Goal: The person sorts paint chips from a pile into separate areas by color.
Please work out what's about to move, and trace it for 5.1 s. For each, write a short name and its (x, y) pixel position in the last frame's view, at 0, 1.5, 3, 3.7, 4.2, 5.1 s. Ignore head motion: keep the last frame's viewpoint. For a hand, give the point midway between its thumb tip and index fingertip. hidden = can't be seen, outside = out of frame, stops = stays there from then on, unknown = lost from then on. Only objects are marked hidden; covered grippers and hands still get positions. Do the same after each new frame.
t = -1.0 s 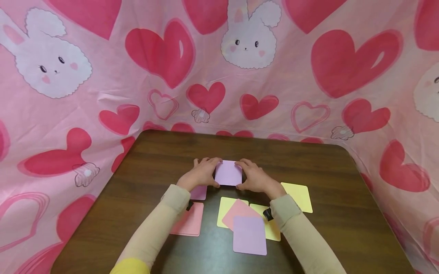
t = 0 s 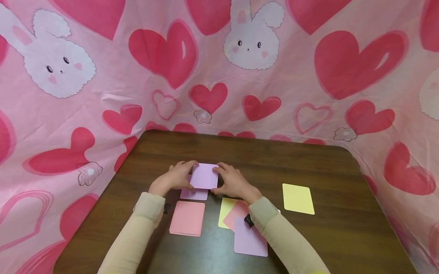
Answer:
purple paint chip: (204, 176) (196, 188) stops
left hand: (196, 179) (189, 187) (235, 202) (246, 232) (247, 240) (246, 238)
right hand: (211, 181) (202, 192) (242, 199) (253, 221) (261, 240) (260, 242)

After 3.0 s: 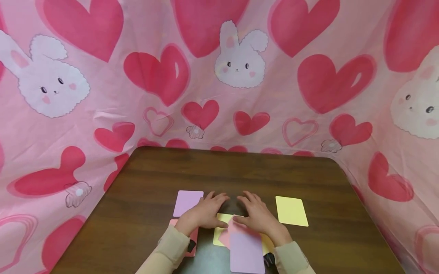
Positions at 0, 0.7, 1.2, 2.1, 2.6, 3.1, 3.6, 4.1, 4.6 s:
purple paint chip: (247, 253) (247, 253) (246, 251) (246, 248) (246, 246) (237, 227) (217, 202) (198, 188) (188, 185)
left hand: (229, 215) (240, 245) (241, 253) (240, 252) (241, 250) (229, 232) (210, 206) (190, 192) (181, 188)
right hand: (235, 211) (247, 234) (255, 253) (254, 255) (253, 255) (244, 235) (224, 209) (204, 194) (193, 190)

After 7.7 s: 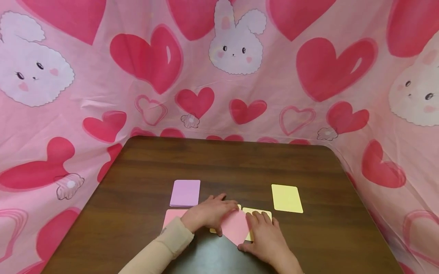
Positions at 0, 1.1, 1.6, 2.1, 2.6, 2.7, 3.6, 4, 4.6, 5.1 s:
pink paint chip: (235, 226) (232, 226) (233, 224) (225, 211) (204, 199) (201, 197) (176, 215) (174, 222) (175, 225) (177, 226)
left hand: (230, 226) (229, 227) (229, 226) (220, 213) (197, 204) (194, 203) (170, 222) (170, 230) stops
right hand: (243, 234) (239, 234) (239, 232) (234, 219) (213, 206) (210, 205) (186, 224) (184, 231) stops

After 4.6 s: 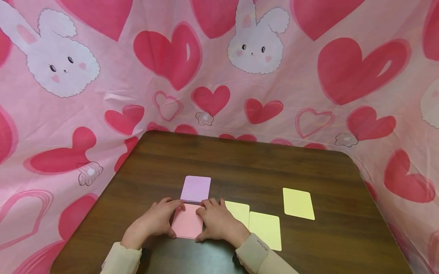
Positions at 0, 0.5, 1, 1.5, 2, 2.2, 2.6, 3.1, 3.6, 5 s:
yellow paint chip: (238, 214) (238, 214) (238, 214) (238, 214) (238, 214) (244, 220) (239, 219) (238, 217) (239, 214) (282, 195)
left hand: (180, 227) (182, 225) (200, 208) (225, 212) (229, 220) (229, 220) (229, 222) (229, 222) (229, 222) (267, 198)
right hand: (195, 230) (194, 228) (213, 211) (240, 207) (245, 220) (244, 221) (242, 223) (241, 223) (241, 220) (287, 203)

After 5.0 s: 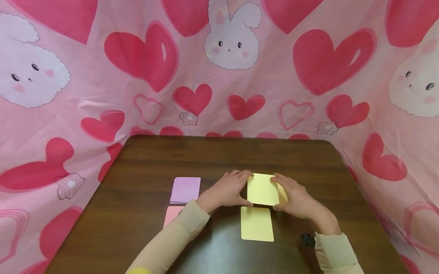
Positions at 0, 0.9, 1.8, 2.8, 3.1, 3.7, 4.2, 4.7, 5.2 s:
yellow paint chip: (263, 190) (289, 191) stops
left hand: (254, 193) (282, 193) (281, 196) (261, 194) (253, 205) (244, 230) (245, 229) (249, 229) (249, 223)
right hand: (273, 195) (297, 195) (297, 198) (282, 199) (271, 208) (260, 226) (259, 227) (257, 226) (255, 222)

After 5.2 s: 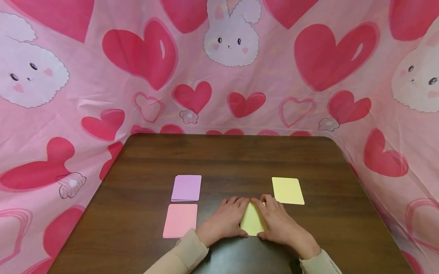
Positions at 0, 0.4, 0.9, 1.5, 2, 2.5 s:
yellow paint chip: (253, 219) (254, 219) (253, 218) (264, 205) (287, 190) (293, 190)
left hand: (250, 220) (248, 221) (246, 221) (256, 209) (278, 194) (286, 192)
right hand: (256, 220) (260, 221) (261, 222) (274, 209) (297, 196) (304, 193)

